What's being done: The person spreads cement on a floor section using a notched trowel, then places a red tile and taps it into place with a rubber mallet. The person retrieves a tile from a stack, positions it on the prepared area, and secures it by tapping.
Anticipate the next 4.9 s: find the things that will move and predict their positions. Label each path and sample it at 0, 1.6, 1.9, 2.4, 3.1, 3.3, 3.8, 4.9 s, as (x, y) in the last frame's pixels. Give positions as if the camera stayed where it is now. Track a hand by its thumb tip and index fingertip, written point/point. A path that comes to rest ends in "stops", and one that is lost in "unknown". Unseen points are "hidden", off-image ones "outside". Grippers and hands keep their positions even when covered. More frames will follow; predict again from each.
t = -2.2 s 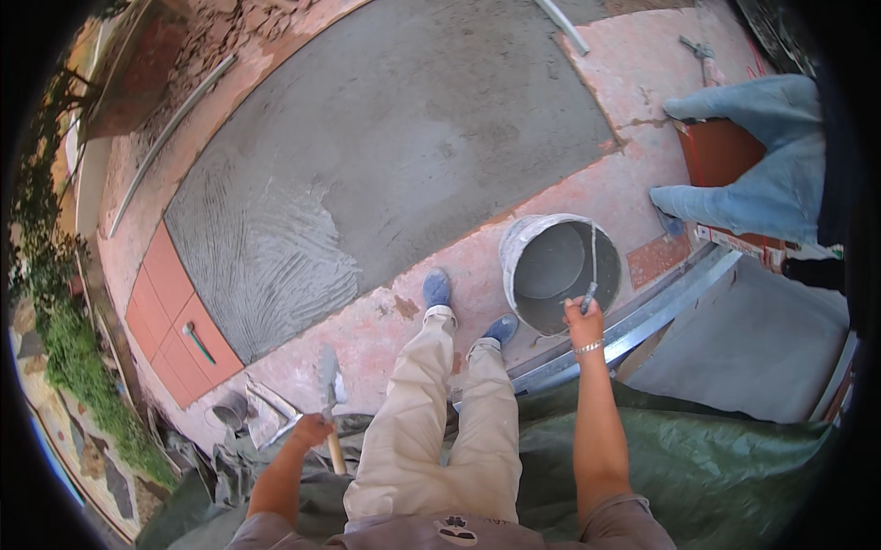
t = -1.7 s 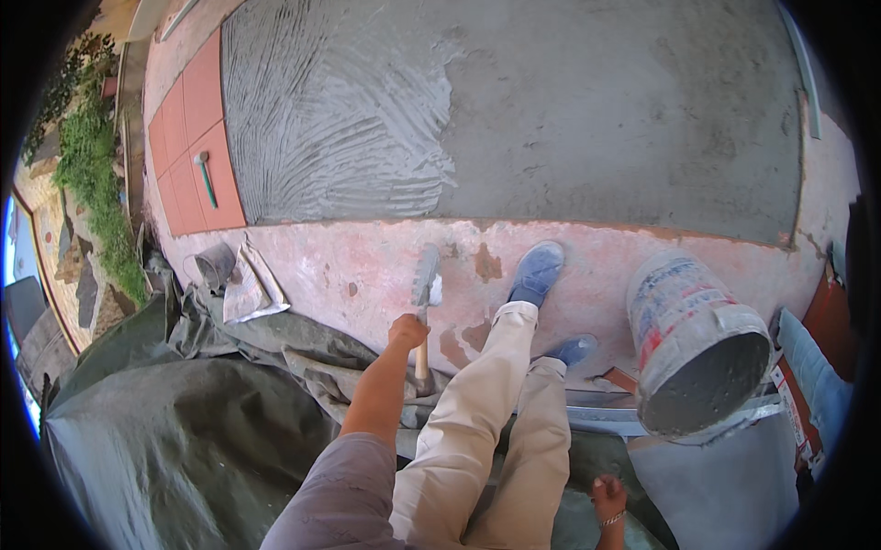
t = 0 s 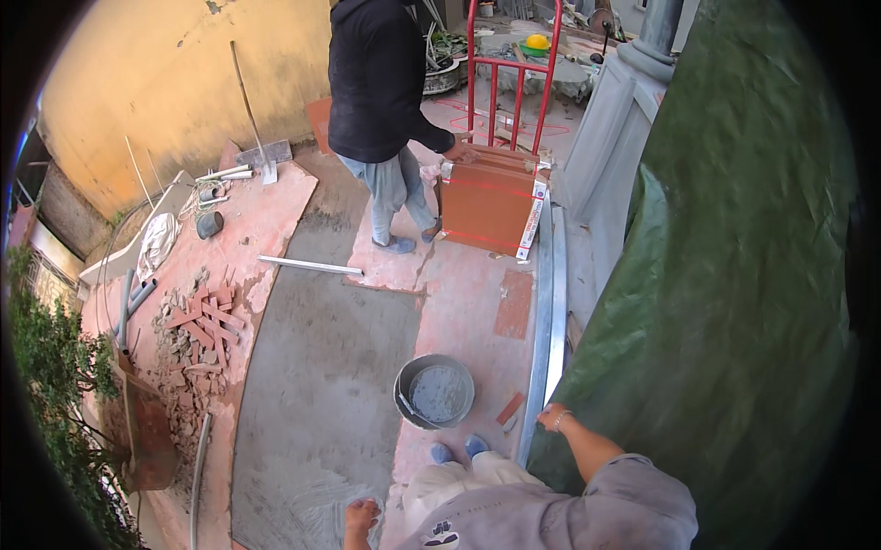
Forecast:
left hand: (373, 501)/(374, 504) (435, 295)/(432, 303) (433, 234)/(429, 240) (452, 179)/(451, 185) (477, 189)/(481, 192) (476, 190)/(482, 192) (478, 191)/(484, 193) (471, 222)/(472, 230)
right hand: (535, 417)/(541, 418) (558, 251)/(559, 255) (543, 236)/(546, 240) (547, 201)/(551, 207) (491, 195)/(493, 195) (482, 192)/(486, 190) (483, 187)/(488, 189) (501, 238)/(507, 244)

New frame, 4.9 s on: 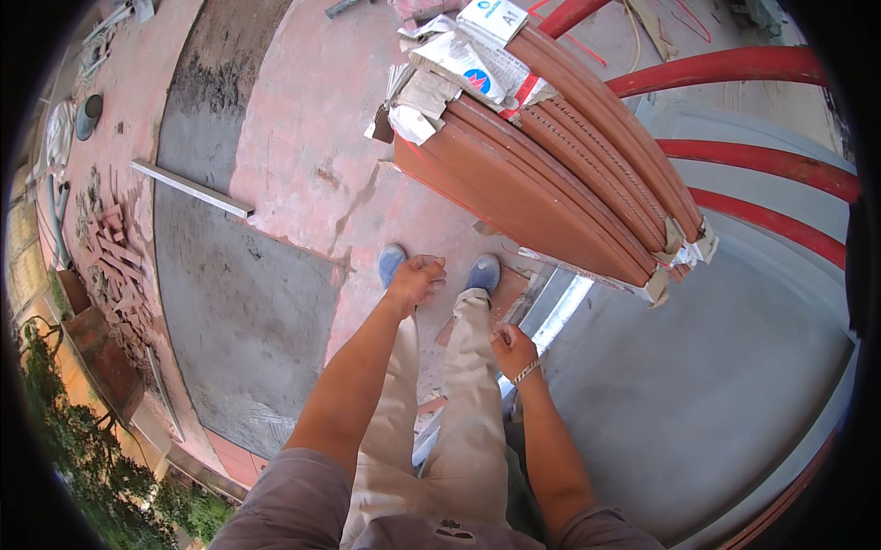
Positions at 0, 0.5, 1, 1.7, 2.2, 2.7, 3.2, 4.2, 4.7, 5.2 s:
large square red tile: (507, 209) (507, 209) (507, 209) (507, 209) (507, 209) (505, 195) (502, 193) (479, 204) (493, 216) (508, 232)
red plastic packing strap: (447, 199) (448, 198) (449, 202) (428, 196) (410, 200) stops
left hand: (444, 257)/(443, 262) (455, 198)/(458, 206) (448, 197)/(453, 205) (448, 196)/(456, 203) (388, 236)/(391, 243) (424, 123)/(404, 135) (434, 125)/(392, 113) (385, 127)/(371, 127) (391, 169)/(388, 155) (364, 174)/(368, 160)
right hand: (491, 333)/(498, 330) (477, 275)/(480, 273) (453, 213)/(476, 209) (464, 212)/(471, 214) (517, 319)/(521, 320) (542, 250)/(578, 211) (546, 257)/(573, 222) (548, 245)/(561, 222) (605, 280)/(605, 259) (628, 311)/(640, 291)

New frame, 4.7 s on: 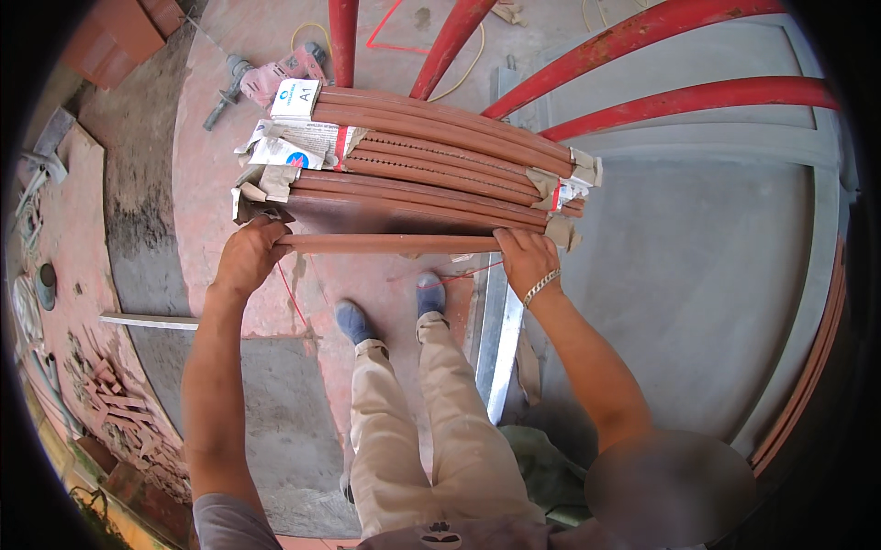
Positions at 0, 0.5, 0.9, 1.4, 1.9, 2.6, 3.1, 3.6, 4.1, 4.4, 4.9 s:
large square red tile: (392, 243) (414, 250) (408, 276) (366, 297) (380, 283) (328, 455) outside outside outside outside outside
left hand: (288, 248)/(281, 238) (270, 261)/(269, 248) (275, 299)/(275, 286) (294, 325)/(293, 316) (373, 451)/(364, 444) (493, 535)/(492, 528) outside outside outside outside outside
right hand: (510, 251)/(500, 233) (554, 265)/(555, 243) (561, 279)/(571, 263) (417, 323)/(420, 295) (435, 292)/(424, 272) (360, 467)/(320, 443) outside outside outside outside outside

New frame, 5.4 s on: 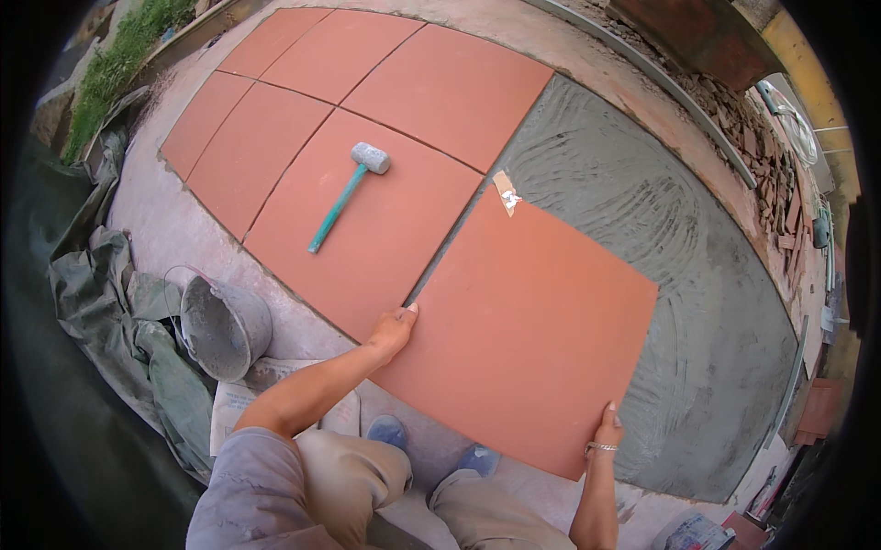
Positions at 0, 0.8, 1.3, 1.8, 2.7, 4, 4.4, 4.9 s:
torn cardboard scrap: (507, 192) (503, 187) (501, 187) (500, 189) (497, 191) (504, 185) (513, 188) (357, 210)
left hand: (415, 305)/(417, 317) (420, 299)/(412, 307) (419, 300)/(408, 306) (416, 298)/(400, 301) (418, 270)/(403, 267) (503, 188)/(499, 183) (508, 188)/(504, 183) (346, 202)/(338, 198)
right hand: (614, 401)/(601, 404) (601, 387)/(591, 387) (599, 387)/(589, 387) (590, 391)/(588, 407) (607, 391)/(615, 403) unknown

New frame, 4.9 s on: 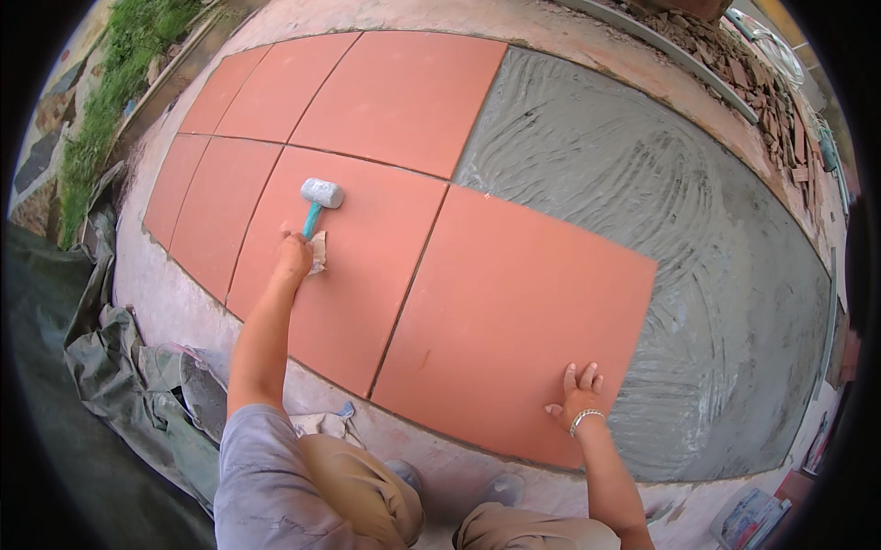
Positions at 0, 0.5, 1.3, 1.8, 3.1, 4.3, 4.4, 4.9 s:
rubber mallet with teal handle: (311, 220) (322, 235) (411, 199) (408, 189) (428, 217) (423, 212) (422, 216) (417, 215)
torn cardboard scrap: (318, 253) (327, 269) stops
left hand: (310, 245)/(302, 242) (330, 269)/(322, 263) (416, 283)/(379, 244) (412, 292)/(380, 247) unknown
right hand: (549, 410)/(575, 366) (551, 409)/(577, 366) (437, 266)/(453, 256) (431, 245)/(447, 251) (457, 258)/(476, 265) (453, 252)/(472, 257) (452, 250)/(471, 255) (450, 249)/(466, 253)

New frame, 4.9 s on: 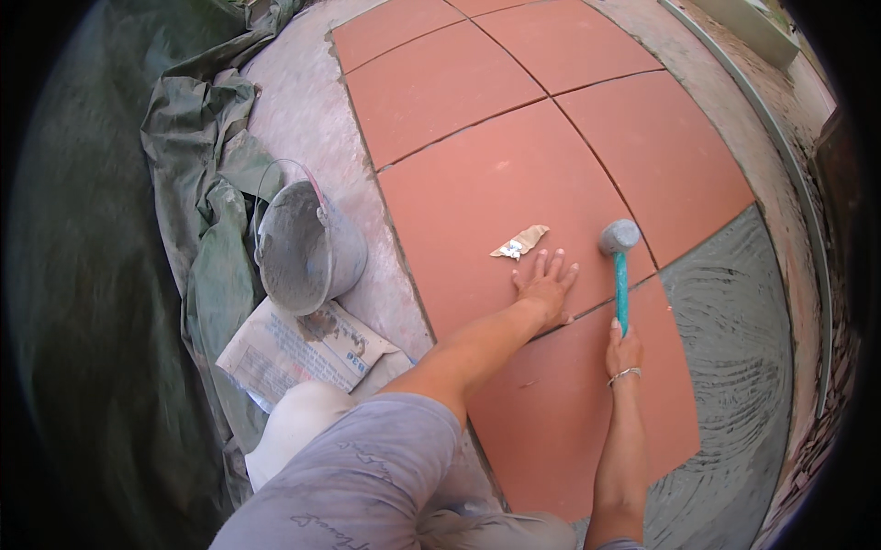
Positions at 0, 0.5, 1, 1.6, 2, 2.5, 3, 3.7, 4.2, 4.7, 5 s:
rubber mallet with teal handle: (621, 272) (612, 263) (442, 198) (433, 208) (446, 220) (518, 306) (629, 484) (559, 323) (560, 311) (563, 311) (553, 312)
left hand: (570, 321)/(576, 266) (490, 288)/(471, 239) (459, 302)/(435, 243) unknown
right hand: (618, 320)/(619, 329) (609, 315)/(614, 316) (467, 254)/(468, 226) (462, 253)/(461, 224) (473, 266)/(474, 237) (532, 379)/(541, 347) (585, 533)/(619, 515) (580, 390)/(573, 354) (592, 382)/(579, 346) (588, 379)/(585, 349) (582, 382)/(578, 352)

